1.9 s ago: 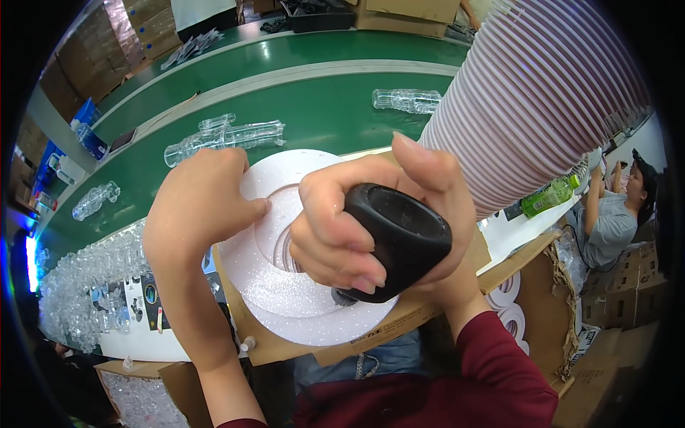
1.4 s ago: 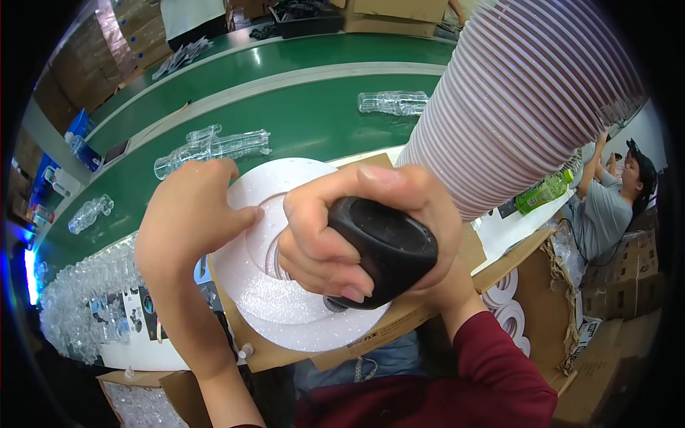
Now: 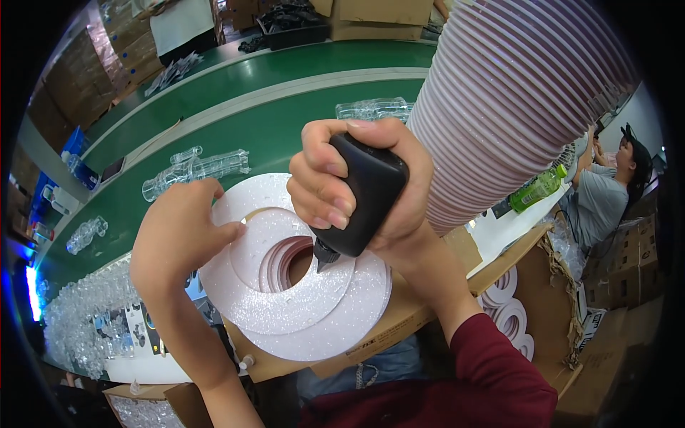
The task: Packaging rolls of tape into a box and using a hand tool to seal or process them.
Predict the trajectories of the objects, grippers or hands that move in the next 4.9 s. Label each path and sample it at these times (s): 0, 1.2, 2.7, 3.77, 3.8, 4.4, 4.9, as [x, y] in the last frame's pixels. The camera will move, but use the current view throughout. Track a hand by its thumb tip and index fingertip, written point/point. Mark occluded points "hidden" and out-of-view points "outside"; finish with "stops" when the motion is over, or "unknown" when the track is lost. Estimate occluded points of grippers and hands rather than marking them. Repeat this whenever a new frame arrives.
black glue bottle: [362, 196] [389, 207] [418, 171] [395, 164] [397, 163] [408, 165] [406, 161]
white glitter ring: [274, 251] [273, 245] [283, 246] stops
left hand: [232, 233]/[215, 204] [239, 228]/[222, 198] [249, 225]/[234, 193] [258, 227]/[245, 195] stops
right hand: [360, 116]/[346, 167] [387, 138]/[372, 195] [431, 111]/[410, 150] [404, 106]/[390, 138] [406, 105]/[393, 138] [411, 105]/[401, 141] [411, 104]/[396, 134]

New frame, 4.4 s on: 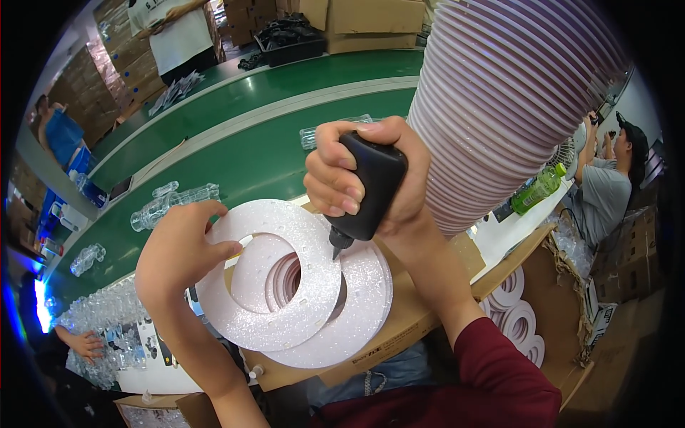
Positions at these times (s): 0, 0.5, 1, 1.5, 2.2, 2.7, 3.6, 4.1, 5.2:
black glue bottle: [369, 189] [368, 185] [376, 175] [376, 173] [367, 189] [369, 180] [371, 177] [371, 173] [397, 158]
white glitter ring: [267, 274] [269, 272] [274, 270] [279, 265] [294, 270] [295, 269] [312, 268] [316, 270] [317, 266]
left hand: [233, 252]/[222, 220] [235, 251]/[224, 218] [235, 250]/[224, 216] [239, 248]/[227, 213] [252, 252]/[243, 214] [254, 251]/[245, 213] [269, 252]/[263, 212] [276, 253]/[271, 213] [275, 252]/[270, 212]
right hand: [368, 121]/[359, 163] [370, 119]/[355, 156] [383, 117]/[371, 151] [380, 116]/[365, 149] [369, 127]/[356, 165] [377, 117]/[359, 153] [380, 122]/[367, 152] [386, 121]/[371, 147] [414, 109]/[398, 134]

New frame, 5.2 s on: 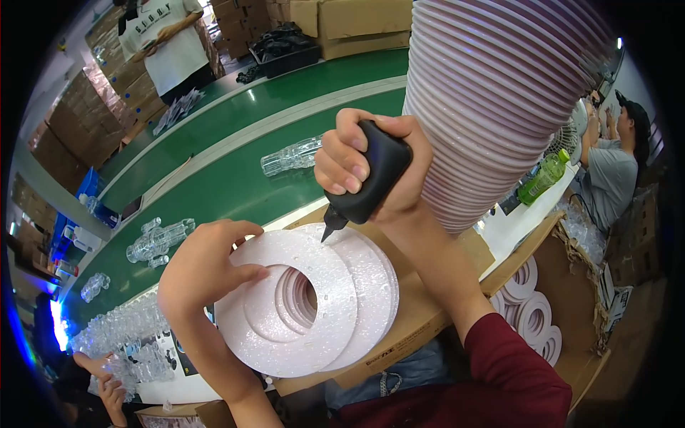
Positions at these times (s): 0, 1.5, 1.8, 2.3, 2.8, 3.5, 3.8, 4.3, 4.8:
black glue bottle: [371, 174] [365, 179] [379, 170] [422, 175] [419, 170] [400, 199] [389, 197] [375, 207] [369, 208]
white glitter ring: [284, 303] [292, 298] [295, 299] [226, 234] [211, 220] [220, 212] stops
white glitter ring: [316, 296] [316, 296] [316, 296] [316, 296] [316, 296] [330, 282] [314, 279] stops
left hand: [263, 276]/[256, 236] [270, 272]/[265, 233] [274, 270]/[268, 233] [197, 216]/[191, 187] [196, 209]/[189, 192] [309, 267]/[290, 244] [289, 260]/[272, 235] [295, 260]/[278, 228] [286, 261]/[272, 229]
right hand: [385, 116]/[369, 147] [376, 129]/[360, 158] [400, 121]/[378, 146] [460, 126]/[432, 148] [445, 127]/[416, 148] [391, 136]/[380, 181] [374, 141]/[367, 189] [362, 154]/[358, 199] [356, 160]/[347, 205]

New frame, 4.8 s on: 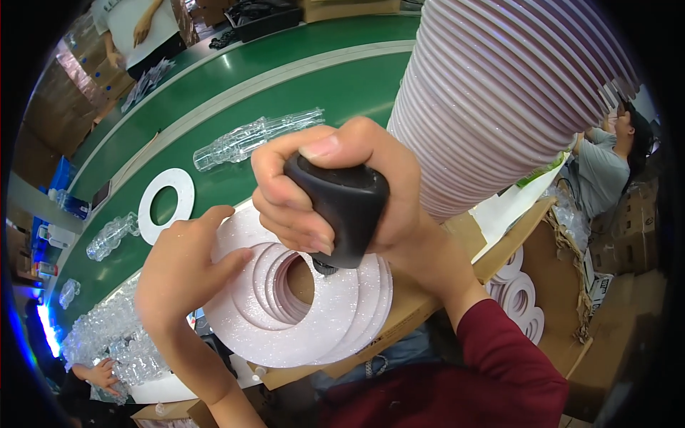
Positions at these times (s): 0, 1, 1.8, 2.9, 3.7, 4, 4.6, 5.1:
black glue bottle: [340, 209] [352, 205] [360, 184] [354, 167] [353, 171] [346, 170] [332, 176] [330, 179]
left hand: [247, 256]/[230, 218] [241, 254]/[227, 215] [247, 255]/[232, 220] [242, 265]/[224, 229] [235, 267]/[213, 233] [231, 268]/[209, 238] [246, 261]/[228, 223] [240, 265]/[216, 235]
right hand: [321, 137]/[308, 203] [317, 128]/[316, 198] [362, 110]/[330, 163] [358, 94]/[330, 141] [343, 95]/[330, 148] [336, 93]/[323, 145] [346, 103]/[321, 145] [339, 107]/[317, 149]

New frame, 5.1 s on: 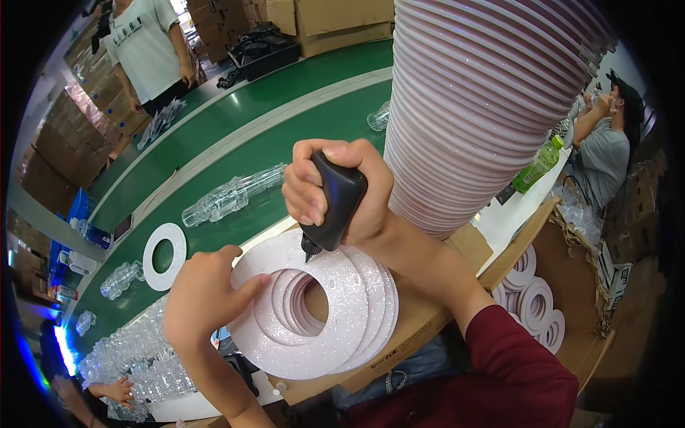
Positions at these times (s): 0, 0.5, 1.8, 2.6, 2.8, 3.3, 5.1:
black glue bottle: [334, 202] [354, 185] [343, 189] [344, 190] [341, 199] hidden [344, 191]
left hand: [262, 285]/[239, 260] [263, 281]/[246, 251] [265, 284]/[249, 253] [261, 287]/[242, 257] [263, 283]/[247, 251] [261, 291]/[242, 261] [269, 291]/[255, 259]
right hand: [335, 142]/[322, 179] [364, 123]/[339, 161] [348, 135]/[331, 170] [345, 134]/[327, 170] [347, 137]/[327, 175] unknown

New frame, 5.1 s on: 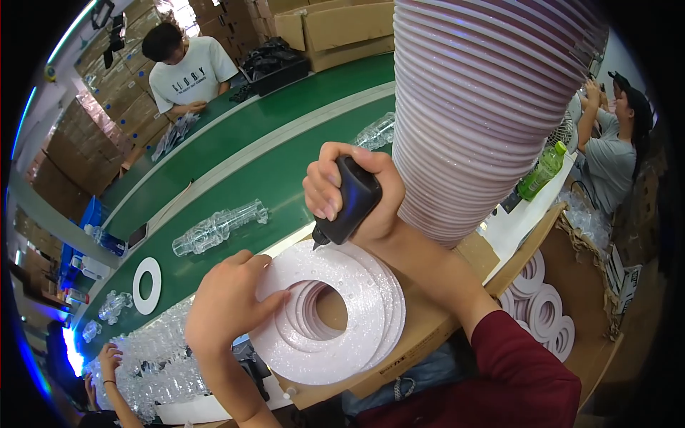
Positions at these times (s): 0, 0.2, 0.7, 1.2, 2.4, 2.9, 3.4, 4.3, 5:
black glue bottle: [349, 201] [345, 203] [345, 206] [358, 196] [356, 201] [353, 214] [349, 220] [389, 201] [429, 206]
white glitter ring: [315, 310] [314, 311] [313, 311] [319, 311] [322, 311] [320, 310] [321, 311] [316, 304] [270, 189]
left hand: [281, 297]/[267, 266] [281, 298]/[266, 269] [278, 298]/[259, 276] [289, 297]/[271, 270] [290, 302]/[270, 273] [288, 301]/[268, 274] [287, 301]/[268, 274] [280, 288]/[260, 269] [249, 194]/[231, 194]
right hand: [361, 146]/[339, 182] [353, 153]/[334, 185] [353, 157]/[335, 189] [376, 142]/[353, 173] [370, 154]/[352, 181] [363, 162]/[342, 196] [357, 171]/[341, 204] [417, 149]/[393, 178] [464, 161]/[428, 183]

